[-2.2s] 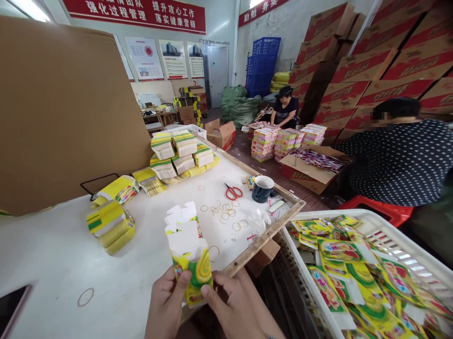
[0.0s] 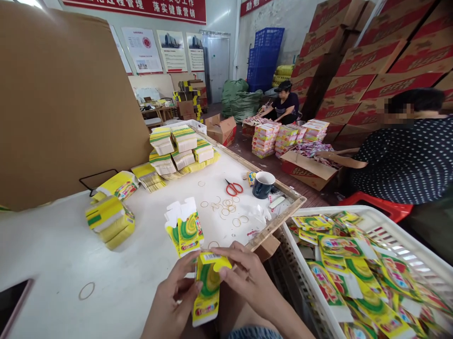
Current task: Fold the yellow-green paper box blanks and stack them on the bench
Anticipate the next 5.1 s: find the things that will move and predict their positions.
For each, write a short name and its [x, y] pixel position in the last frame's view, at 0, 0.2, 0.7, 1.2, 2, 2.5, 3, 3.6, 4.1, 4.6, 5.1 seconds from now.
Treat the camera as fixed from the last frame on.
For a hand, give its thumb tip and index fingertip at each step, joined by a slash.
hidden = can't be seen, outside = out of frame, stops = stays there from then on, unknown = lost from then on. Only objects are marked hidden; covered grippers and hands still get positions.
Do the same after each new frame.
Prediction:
yellow-green paper box: [208, 286] [212, 288] [211, 284] [213, 289] [213, 283] [217, 289] [367, 296] stops
yellow-green paper box: [189, 228] [189, 228] [189, 228] [189, 228] [189, 228] [189, 228] [188, 234] [193, 253] [195, 252] [202, 272] [209, 293]
left hand: [202, 279]/[203, 253] [205, 279]/[203, 249] [206, 277]/[204, 249] [210, 281]/[206, 250] [207, 276]/[206, 250] [215, 275]/[222, 265] [193, 254]/[194, 243] [182, 251]/[194, 240] [192, 250]/[197, 242] [196, 270]/[193, 245] [203, 282]/[205, 253]
right hand: [219, 270]/[211, 251] [217, 275]/[212, 250] [219, 270]/[215, 251] [218, 272]/[215, 253] [215, 272]/[214, 247] [220, 267]/[223, 268] [246, 241]/[244, 247] [207, 249]/[207, 250] [203, 253]/[204, 264] [211, 260]/[208, 241] [219, 254]/[213, 237]

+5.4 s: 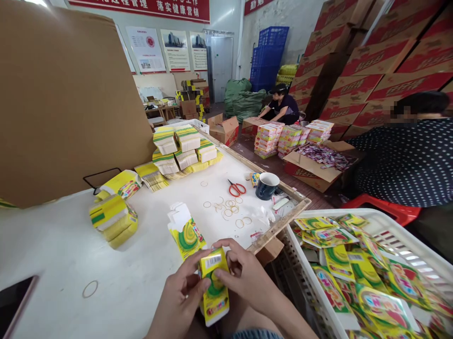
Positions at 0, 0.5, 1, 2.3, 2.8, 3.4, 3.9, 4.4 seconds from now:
yellow-green paper box: [214, 286] [212, 283] [228, 285] hidden hidden hidden hidden hidden
yellow-green paper box: [188, 234] [188, 234] [188, 234] [202, 269] [206, 259] [212, 288] stops
left hand: [210, 277]/[213, 253] [211, 276]/[214, 250] [222, 268]/[225, 251] [194, 272]/[208, 251] [202, 259]/[198, 244] [204, 276]/[205, 250] [206, 284]/[203, 247] [208, 279]/[209, 255]
right hand: [219, 272]/[214, 249] [219, 268]/[217, 248] [236, 255]/[232, 253] [213, 263]/[210, 261] [213, 261]/[216, 271] [218, 267]/[213, 255] [224, 256]/[222, 234] [219, 277]/[212, 253]

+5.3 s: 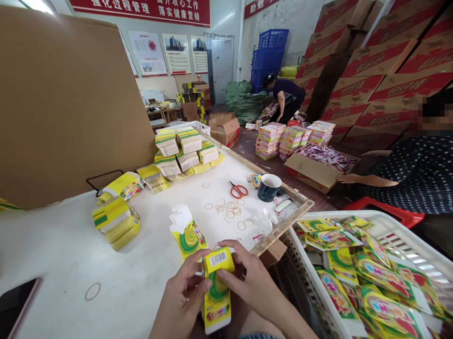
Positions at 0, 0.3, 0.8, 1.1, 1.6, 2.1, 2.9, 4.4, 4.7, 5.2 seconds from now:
yellow-green paper box: [217, 289] [217, 291] [221, 293] [251, 264] [334, 260] stops
yellow-green paper box: [190, 237] [190, 237] [190, 237] [190, 237] [189, 237] [222, 253] [207, 273] [221, 296] [218, 291] [217, 294]
left hand: [211, 279]/[212, 253] [214, 281]/[213, 256] [214, 281]/[215, 255] [208, 263]/[215, 251] [183, 259]/[188, 255] [212, 287]/[209, 261] [201, 264]/[207, 253] [210, 286]/[209, 255] [211, 281]/[210, 256] [212, 283]/[212, 257]
right hand: [223, 274]/[218, 249] [224, 274]/[217, 254] [221, 263]/[218, 260] [257, 248]/[251, 252] [257, 242]/[251, 247] [234, 255]/[232, 253] [217, 274]/[216, 276] [228, 263]/[220, 255] [220, 276]/[215, 256] [222, 282]/[217, 259]

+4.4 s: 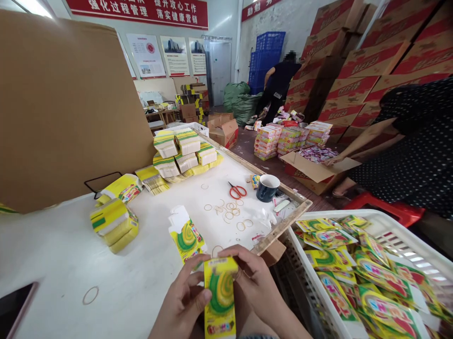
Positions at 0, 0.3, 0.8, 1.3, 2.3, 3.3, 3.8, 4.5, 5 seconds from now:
yellow-green paper box: [220, 297] [217, 292] [216, 295] [212, 287] [223, 291] [345, 271] stops
yellow-green paper box: [187, 237] [187, 237] [187, 237] [187, 237] [187, 237] [189, 237] [212, 266] [209, 281] [212, 302]
left hand: [209, 287]/[208, 256] [210, 282]/[209, 257] [211, 284]/[212, 258] [211, 280]/[210, 253] [216, 279]/[213, 256] [183, 258]/[188, 253] [195, 275]/[188, 245] [202, 281]/[209, 252] [210, 284]/[216, 258]
right hand: [227, 264]/[219, 256] [219, 276]/[215, 257] [222, 283]/[217, 260] [225, 273]/[219, 258] [227, 257]/[222, 255] [261, 242]/[254, 247] [226, 264]/[226, 260] [213, 275]/[217, 270] [216, 285]/[216, 267]

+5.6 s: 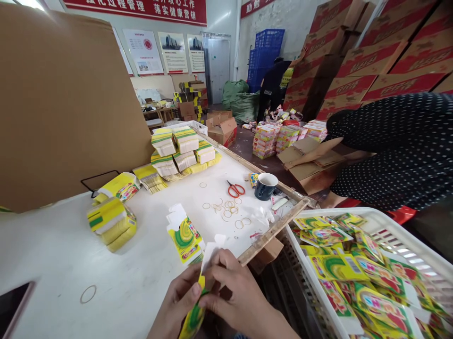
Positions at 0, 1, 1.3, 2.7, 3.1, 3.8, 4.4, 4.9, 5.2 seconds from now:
yellow-green paper box: [196, 306] [211, 268] [209, 264] [217, 290] [221, 291] [217, 284] [224, 290] [225, 284] [225, 289]
left hand: [202, 281]/[211, 259] [207, 271]/[201, 252] [204, 269]/[190, 245] [214, 296]/[203, 277] [214, 292]/[200, 250] [216, 281]/[210, 251] [219, 280]/[216, 255] [221, 273]/[217, 250] [224, 265]/[226, 256]
right hand: [201, 304]/[203, 293] [214, 266]/[207, 267] [221, 262]/[218, 253] [218, 266]/[214, 261] [225, 257]/[222, 245] [223, 267]/[216, 250] [225, 258]/[224, 255] [223, 263]/[222, 251] [226, 258]/[224, 255]

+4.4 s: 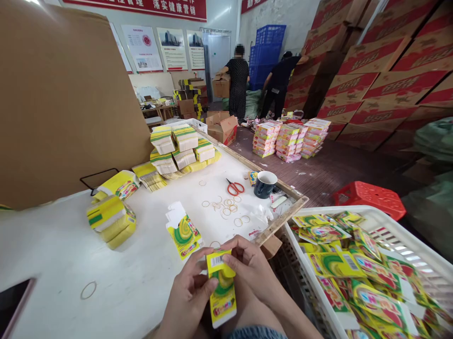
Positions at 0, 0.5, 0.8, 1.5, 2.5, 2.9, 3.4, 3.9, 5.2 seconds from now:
yellow-green paper box: [184, 233] [184, 233] [184, 233] [181, 233] [203, 272] [199, 263] [205, 262] [207, 283] [209, 278]
left hand: [217, 276]/[215, 252] [219, 270]/[215, 248] [222, 262]/[224, 254] [181, 252]/[186, 250] [199, 289]/[205, 260] [198, 260]/[202, 251] [202, 270]/[191, 237] [206, 287]/[197, 257] [208, 276]/[205, 251]
right hand: [223, 255]/[222, 253] [221, 261]/[221, 248] [224, 256]/[222, 252] [246, 236]/[240, 240] [216, 260]/[216, 261] [210, 267]/[212, 272] [216, 265]/[217, 238] [218, 265]/[213, 246] [222, 260]/[214, 247]

